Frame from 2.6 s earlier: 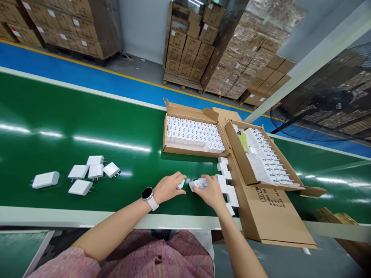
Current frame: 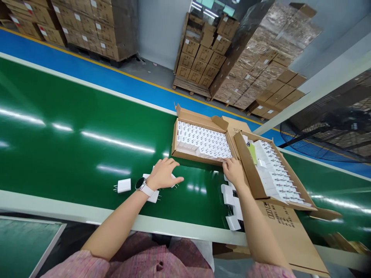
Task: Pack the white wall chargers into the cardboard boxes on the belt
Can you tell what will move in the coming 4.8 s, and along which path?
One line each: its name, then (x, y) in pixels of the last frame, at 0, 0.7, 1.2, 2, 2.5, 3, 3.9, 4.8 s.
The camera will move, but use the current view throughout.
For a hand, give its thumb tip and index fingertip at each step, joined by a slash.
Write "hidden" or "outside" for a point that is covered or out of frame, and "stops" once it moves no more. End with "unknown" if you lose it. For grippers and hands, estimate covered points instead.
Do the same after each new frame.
bunch of white wall chargers: hidden (213, 192) (192, 185) (188, 173) (193, 146) (196, 149) (188, 148) (194, 146)
white wall charger: hidden (190, 185) (182, 177) hidden hidden hidden hidden hidden
left hand: (183, 180)/(181, 169) (190, 193)/(186, 183) (176, 179)/(181, 173) (178, 174)/(185, 158) (174, 170)/(183, 159) (174, 171)/(182, 162) stops
right hand: (224, 167)/(220, 164) (212, 195)/(213, 183) (189, 191)/(188, 179) (186, 180)/(184, 167) (190, 153)/(189, 144) (194, 152)/(194, 146) stops

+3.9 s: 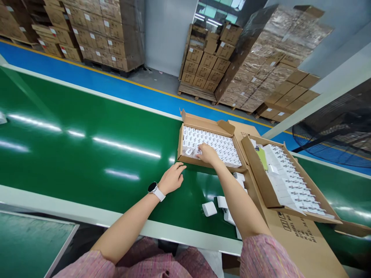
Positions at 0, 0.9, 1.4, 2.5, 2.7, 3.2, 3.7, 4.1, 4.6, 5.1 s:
white wall charger: hidden hidden (239, 231) (191, 194) (191, 195) (193, 198) (198, 192) (188, 146) (186, 147) hidden
white wall charger: hidden hidden (230, 213) (227, 216) (219, 202) (198, 199) (204, 195) (195, 147) (191, 148) hidden
left hand: (181, 176)/(188, 167) (180, 175)/(187, 168) (183, 179)/(189, 173) (192, 204)/(196, 193) (193, 205)/(199, 193) (197, 207)/(202, 195) (197, 204)/(202, 181) (189, 175)/(190, 168) (192, 179)/(194, 175) (192, 180)/(192, 175)
right hand: (197, 156)/(198, 152) (198, 156)/(198, 152) (235, 231)/(241, 222) (233, 223)/(222, 210) (220, 211)/(218, 197) (200, 207)/(199, 193) (198, 200)/(196, 189) (191, 153)/(193, 147) (187, 153)/(186, 147) (190, 154)/(193, 146)

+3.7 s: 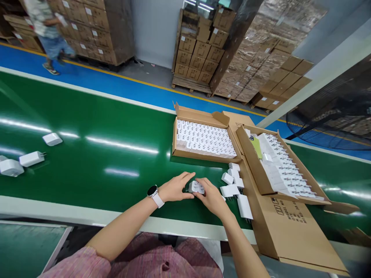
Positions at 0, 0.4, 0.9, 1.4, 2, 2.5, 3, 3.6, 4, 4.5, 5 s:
white wall charger: (194, 186) (183, 141) (181, 142) hidden hidden hidden hidden hidden hidden hidden hidden
white wall charger: (201, 188) (190, 142) (186, 143) hidden hidden hidden hidden hidden hidden hidden hidden
bunch of white wall chargers: hidden hidden hidden hidden (236, 204) (192, 198) (191, 190) (198, 193) (206, 195) (217, 195) (226, 192)
left hand: (193, 198)/(198, 175) (185, 170)/(186, 163) (188, 174)/(189, 170) (188, 174)/(188, 170) (186, 176)/(187, 171) (193, 204)/(198, 189) (191, 197)/(194, 186) (190, 199)/(198, 186) (191, 198)/(197, 182) (190, 192)/(195, 180) (193, 190)/(196, 180)
right hand: (195, 194)/(193, 183) (186, 148)/(187, 142) (183, 148)/(181, 142) (185, 149)/(188, 141) (224, 206)/(234, 198) (194, 202)/(197, 189) (206, 200)/(204, 185) (208, 205)/(205, 191) (237, 198)/(237, 186) (217, 201)/(220, 189) (231, 180)/(215, 186)

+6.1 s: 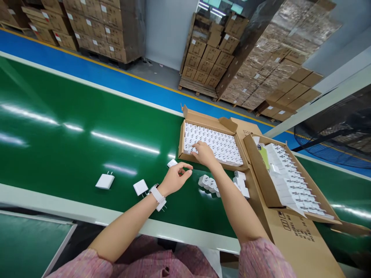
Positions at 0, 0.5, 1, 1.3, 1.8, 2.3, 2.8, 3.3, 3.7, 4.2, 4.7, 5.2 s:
bunch of white wall chargers: (209, 184) (209, 184) (220, 184) (211, 180) (204, 182) (193, 150) (189, 160) (193, 154) hidden hidden hidden hidden
white wall charger: (172, 164) (183, 167) (194, 170) (196, 170) (192, 169) (179, 158) (177, 158) (178, 159) (179, 167) (186, 182) (204, 168) (212, 156)
white wall charger: (105, 181) (105, 181) (105, 181) (105, 181) (105, 181) (105, 181) (105, 181) (105, 181) (185, 201) (194, 188) (211, 171) (218, 157)
left hand: (193, 171)/(194, 171) (194, 172)/(195, 171) (192, 172)/(192, 166) (196, 189)/(198, 173) (192, 173)/(193, 165) (183, 157)/(182, 155) (183, 159)/(184, 156) (183, 162)/(184, 156) (177, 172)/(179, 168) (181, 191)/(191, 177) (190, 184)/(192, 170) (188, 181)/(190, 172)
right hand: (193, 152)/(192, 151) (213, 169)/(217, 166) (213, 187)/(215, 180) (202, 182)/(203, 176) (192, 177)/(192, 168) (188, 148)/(191, 144) (185, 155)/(188, 156) (194, 149)/(195, 153) (184, 203)/(190, 197) (186, 192)/(187, 179) (201, 167)/(207, 164) (209, 154)/(214, 153)

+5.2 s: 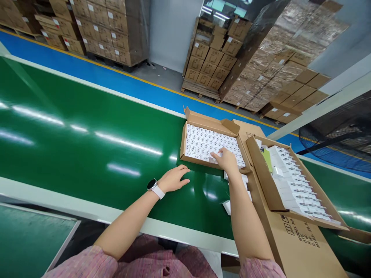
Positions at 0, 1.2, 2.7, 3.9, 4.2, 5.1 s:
white wall charger: hidden (208, 178) (191, 183) (203, 178) (232, 164) hidden
left hand: (189, 182)/(191, 173) (191, 189)/(195, 173) (190, 187)/(190, 185) (190, 187)/(194, 180) stops
right hand: (211, 156)/(216, 154) (205, 177)/(208, 169) (221, 162)/(222, 161) (204, 182)/(202, 177) (232, 168)/(228, 163) (234, 194)/(234, 191)

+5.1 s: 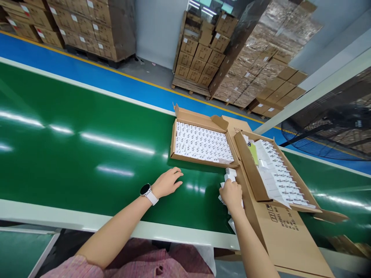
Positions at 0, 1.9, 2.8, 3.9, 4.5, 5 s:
open cardboard box of chargers: (202, 144) (202, 144) (188, 156) (177, 172) (161, 181) hidden
left hand: (181, 183)/(185, 178) (180, 174)/(180, 170) (159, 160)/(154, 159) (147, 128)/(146, 126) (111, 118)/(114, 128) unknown
right hand: (225, 189)/(225, 186) (229, 155)/(231, 159) (237, 210)/(238, 204) unknown

